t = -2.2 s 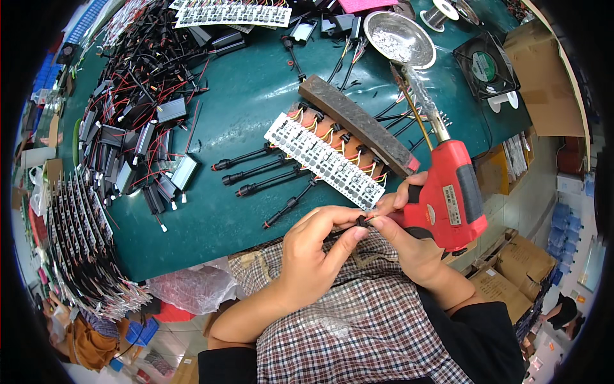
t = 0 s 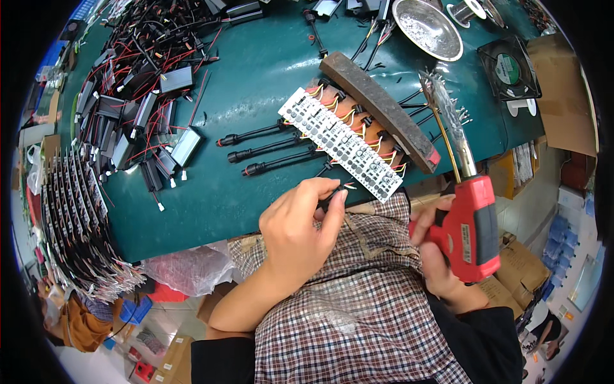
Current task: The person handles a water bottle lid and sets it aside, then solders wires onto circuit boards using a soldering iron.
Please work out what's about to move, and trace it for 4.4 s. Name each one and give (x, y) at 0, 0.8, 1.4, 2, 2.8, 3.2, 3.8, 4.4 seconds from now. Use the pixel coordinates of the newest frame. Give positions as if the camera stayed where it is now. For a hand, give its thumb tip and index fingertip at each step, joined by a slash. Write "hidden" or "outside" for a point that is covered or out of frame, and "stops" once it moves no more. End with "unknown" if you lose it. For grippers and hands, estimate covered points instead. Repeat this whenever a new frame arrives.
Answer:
red soldering gun: (468, 213) (441, 241) (441, 237) (452, 239) (448, 243) (444, 241) (450, 246) (452, 246)
black connector cable: (326, 200) hidden hidden hidden hidden hidden hidden (336, 180)
left hand: (343, 195)/(334, 185) (342, 185)/(334, 182) (340, 181)/(336, 180) (341, 182)/(336, 179) (342, 180)/(332, 188) (342, 181)/(332, 191) (342, 181)/(333, 194) (340, 185)/(331, 181)
right hand: (411, 246)/(423, 210) (414, 266)/(416, 255) (413, 262)/(414, 251) (418, 263)/(415, 257) (418, 268)/(420, 255) (417, 266)/(418, 253) (418, 270)/(418, 259) (420, 269)/(420, 258)

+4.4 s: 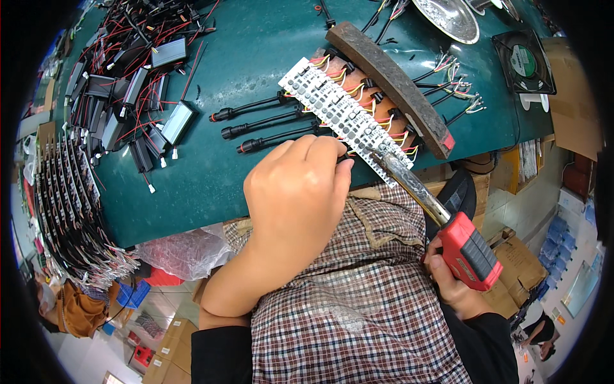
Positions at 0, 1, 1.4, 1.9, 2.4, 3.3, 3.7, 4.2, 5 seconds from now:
red soldering gun: (459, 238) (450, 237) (447, 240) (460, 242) (478, 234) (478, 233) (472, 238) (453, 244) (448, 244)
left hand: (345, 167)/(335, 161) (347, 167)/(338, 163) (347, 167)/(340, 164) (347, 168)/(341, 164) (347, 168)/(352, 151) (342, 165)/(340, 152) (345, 168)/(346, 156) (347, 166)/(347, 159) (347, 164)/(345, 167)
right hand: (424, 260)/(425, 249) (420, 261)/(422, 250) (420, 262)/(422, 249) (425, 262)/(427, 255) (441, 250)/(439, 252) (441, 251)/(447, 246) (434, 257)/(434, 255) (422, 265)/(425, 253) (419, 264)/(423, 248)

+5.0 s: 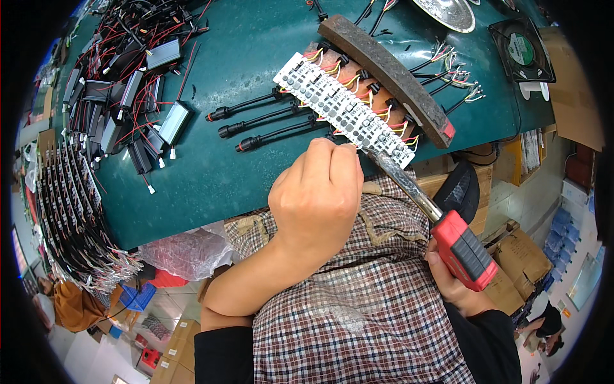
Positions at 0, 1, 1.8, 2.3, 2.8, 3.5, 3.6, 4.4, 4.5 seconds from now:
red soldering gun: (451, 237) (467, 241) (481, 225) (476, 200) (453, 179) (474, 182) (474, 181) (478, 187) (477, 187)
black connector cable: hidden hidden hidden hidden hidden hidden hidden (101, 27) (67, 43)
left hand: (346, 158)/(343, 160) (347, 162)/(345, 157) (346, 161)/(345, 158) (346, 163)/(346, 156) (344, 150)/(343, 140) (169, 118)/(158, 109) (155, 84)/(146, 76) (100, 34)/(93, 27) unknown
right hand: (422, 258)/(426, 241) (431, 259)/(430, 248) (443, 238)/(442, 239) (421, 216)/(433, 192) (398, 198)/(412, 169) (421, 203)/(440, 176) (420, 203)/(439, 176) (418, 208)/(442, 177) (417, 207)/(440, 179)

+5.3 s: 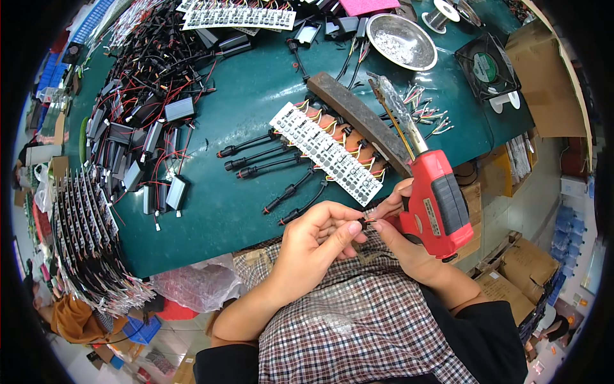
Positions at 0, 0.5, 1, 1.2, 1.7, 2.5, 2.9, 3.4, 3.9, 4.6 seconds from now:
red soldering gun: (433, 190) (434, 191) (430, 185) (432, 183) (433, 174) (438, 178) (442, 188) (484, 190) (464, 197) (423, 197)
black connector cable: (351, 224) (350, 226) (352, 228) (353, 231) (366, 239) (365, 239) (368, 240) (351, 234) (359, 224) (346, 221)
left hand: (354, 223)/(359, 216) (360, 230)/(361, 221) (361, 232)/(364, 225) (362, 233)/(368, 228) (363, 233)/(378, 239) (360, 229)/(380, 244) (364, 235)/(380, 241) (345, 217)/(363, 241) (356, 221)/(370, 222) (360, 224)/(354, 208)
right hand: (375, 226)/(390, 191) (375, 228)/(389, 193) (377, 221)/(389, 186) (378, 224)/(387, 186) (385, 228)/(397, 180) (380, 230)/(399, 186) (381, 229)/(403, 196) (431, 209)/(451, 184) (405, 216)/(426, 188) (373, 225)/(391, 195)

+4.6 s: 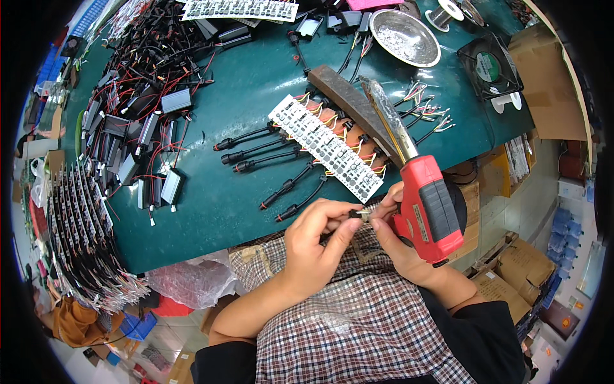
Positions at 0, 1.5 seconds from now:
red soldering gun: (424, 195) (436, 244)
black connector cable: (345, 218) (327, 195)
left hand: (359, 221)/(354, 204) (334, 190)/(329, 190)
right hand: (373, 222)/(392, 192) (410, 270)/(411, 260)

